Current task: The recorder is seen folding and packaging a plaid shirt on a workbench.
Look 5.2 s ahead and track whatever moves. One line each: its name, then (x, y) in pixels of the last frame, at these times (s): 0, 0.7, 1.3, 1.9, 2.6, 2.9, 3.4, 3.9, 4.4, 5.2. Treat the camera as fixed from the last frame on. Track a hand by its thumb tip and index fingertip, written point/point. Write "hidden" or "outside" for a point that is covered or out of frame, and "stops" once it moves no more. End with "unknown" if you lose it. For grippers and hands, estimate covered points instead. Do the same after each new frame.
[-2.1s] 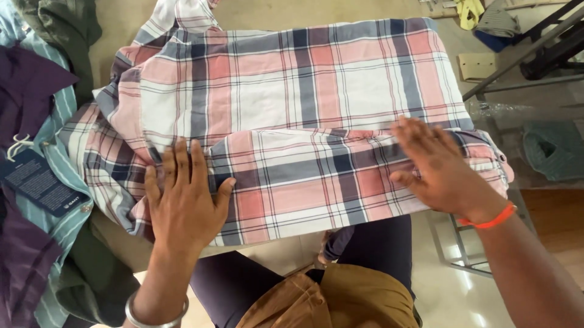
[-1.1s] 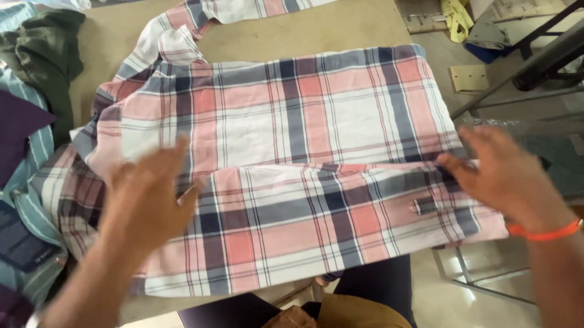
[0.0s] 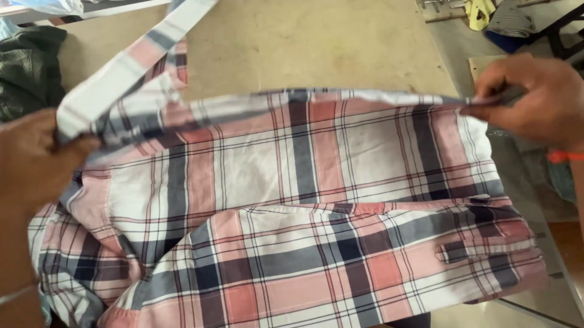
pink, white and navy plaid shirt: (287, 205) (274, 226) (279, 225) (278, 220) (276, 212) (276, 212) (261, 194) (273, 195) (276, 206) (267, 213)
left hand: (92, 134)/(90, 128) (94, 207)/(89, 193) (84, 222)/(77, 207) (103, 211)/outside (278, 187)/(263, 143) (277, 187)/(260, 142) (176, 81)/(120, 27) (193, 54)/(205, 45) (266, 181)/(270, 157) (161, 166)/(156, 151)
right hand: (471, 118)/(483, 103) (481, 182)/(479, 171) (488, 182)/(477, 173) (475, 188)/(478, 178) (406, 141)/(438, 95) (407, 138)/(442, 91) (405, 129)/(444, 87) (397, 124)/(435, 86) (398, 125)/(437, 87) (383, 132)/(360, 74)

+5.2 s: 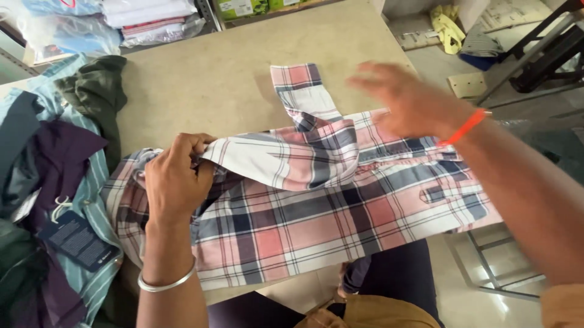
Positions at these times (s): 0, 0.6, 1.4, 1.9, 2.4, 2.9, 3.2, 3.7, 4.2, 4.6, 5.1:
pink, white and navy plaid shirt: (287, 196) (280, 196) (299, 196) (304, 195) (296, 188) (300, 192) (301, 193) (302, 196) (297, 195) (303, 199) (294, 201)
left hand: (206, 160)/(203, 147) (185, 155)/(184, 130) (170, 154)/(175, 140) (202, 180)/(197, 158) (186, 156)/(185, 137) (184, 161)/(192, 138) (180, 148)/(177, 132) (173, 149)/(172, 134) (206, 196)/(204, 183) (209, 209)/(207, 192) (255, 178)/(229, 146)
right hand: (376, 127)/(352, 83) (355, 173)/(317, 129) (382, 64)/(375, 48) (415, 128)/(406, 95) (381, 128)/(381, 106) (391, 124)/(379, 110) (399, 75)/(393, 71) (462, 56)/(466, 53) (482, 129)/(467, 99) (487, 155)/(465, 131) (400, 165)/(398, 117)

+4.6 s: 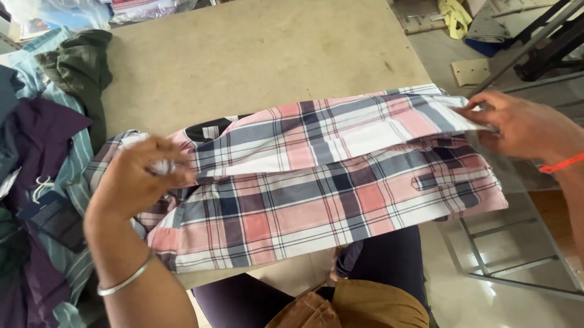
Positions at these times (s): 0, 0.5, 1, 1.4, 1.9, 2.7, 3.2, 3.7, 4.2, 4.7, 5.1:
pink, white and navy plaid shirt: (292, 180) (283, 182) (283, 182) (281, 181) (279, 147) (286, 140) (297, 143) (300, 137) (302, 150) (300, 156) (300, 162)
left hand: (195, 187)/(194, 171) (244, 158)/(218, 125) (217, 148)/(220, 130) (230, 168)/(182, 146) (217, 112)/(189, 76) (260, 153)/(233, 119) (278, 140)/(274, 95) (309, 307)/(306, 305) (332, 285)/(334, 283) unknown
right hand: (482, 141)/(460, 117) (393, 150)/(394, 100) (385, 143)/(383, 106) (389, 147)/(391, 108) (407, 155)/(413, 112) (471, 153)/(470, 150) (453, 259)/(450, 257) (432, 243)/(423, 213) (428, 251)/(430, 248) (468, 303)/(464, 285) (485, 308)/(463, 279)

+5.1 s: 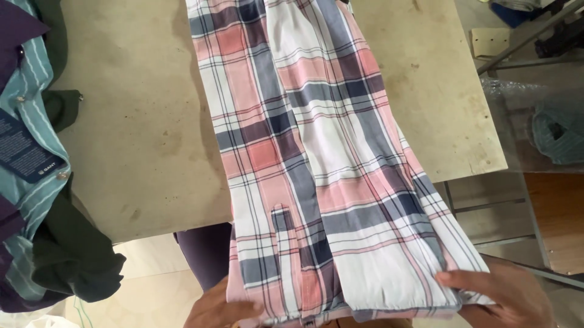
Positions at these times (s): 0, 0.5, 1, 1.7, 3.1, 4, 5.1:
pink, white and navy plaid shirt: (297, 123) (297, 123) (302, 128) (292, 131) (282, 102) (283, 92) (283, 92)
left hand: (254, 313)/(253, 304) (284, 300)/(281, 305) (286, 307)/(293, 306) (233, 235)/(234, 228) (222, 115)/(195, 83) (278, 97)/(270, 58) (277, 100)/(270, 62)
right hand: (459, 299)/(445, 270) (453, 302)/(436, 281) (448, 297)/(437, 285) (430, 207)/(415, 195) (345, 74)/(350, 66) (280, 90)/(286, 54) (280, 91)/(285, 54)

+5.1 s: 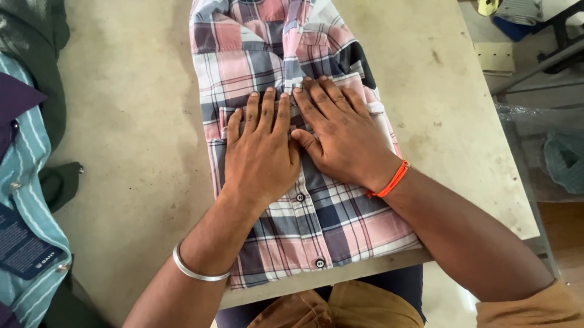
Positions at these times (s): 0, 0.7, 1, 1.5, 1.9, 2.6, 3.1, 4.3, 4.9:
left hand: (290, 137)/(282, 95) (305, 135)/(278, 89) (303, 135)/(277, 92) (302, 135)/(277, 92) (303, 135)/(277, 92) (302, 135)/(277, 93) (300, 134)/(276, 93) (303, 142)/(280, 99) (303, 143)/(282, 100)
right hand: (294, 132)/(299, 88) (352, 93)/(363, 64) (354, 95)/(356, 77) (351, 96)/(355, 79) (351, 96)/(355, 80) (350, 97)/(354, 77) (349, 98)/(353, 77) (348, 86)/(370, 49) (326, 110)/(337, 58)

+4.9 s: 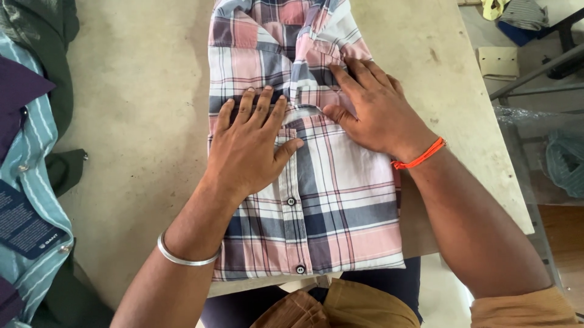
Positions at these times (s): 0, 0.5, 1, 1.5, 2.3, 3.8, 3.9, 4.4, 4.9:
pink, white and navy plaid shirt: (301, 132) (301, 132) (301, 132) (301, 132) (301, 132) (319, 208) (316, 192) (301, 137) (312, 154)
left hand: (300, 142)/(281, 100) (300, 142)/(280, 100) (300, 142)/(281, 101) (293, 139)/(276, 94) (252, 322)/(238, 272) unknown
right hand: (323, 110)/(334, 61) (324, 111)/(334, 66) (323, 112)/(334, 66) (338, 102)/(373, 35) (380, 290)/(375, 258) (531, 322)/(526, 309) (525, 279)/(526, 252) (358, 64)/(372, 74) (370, 101)/(384, 45)

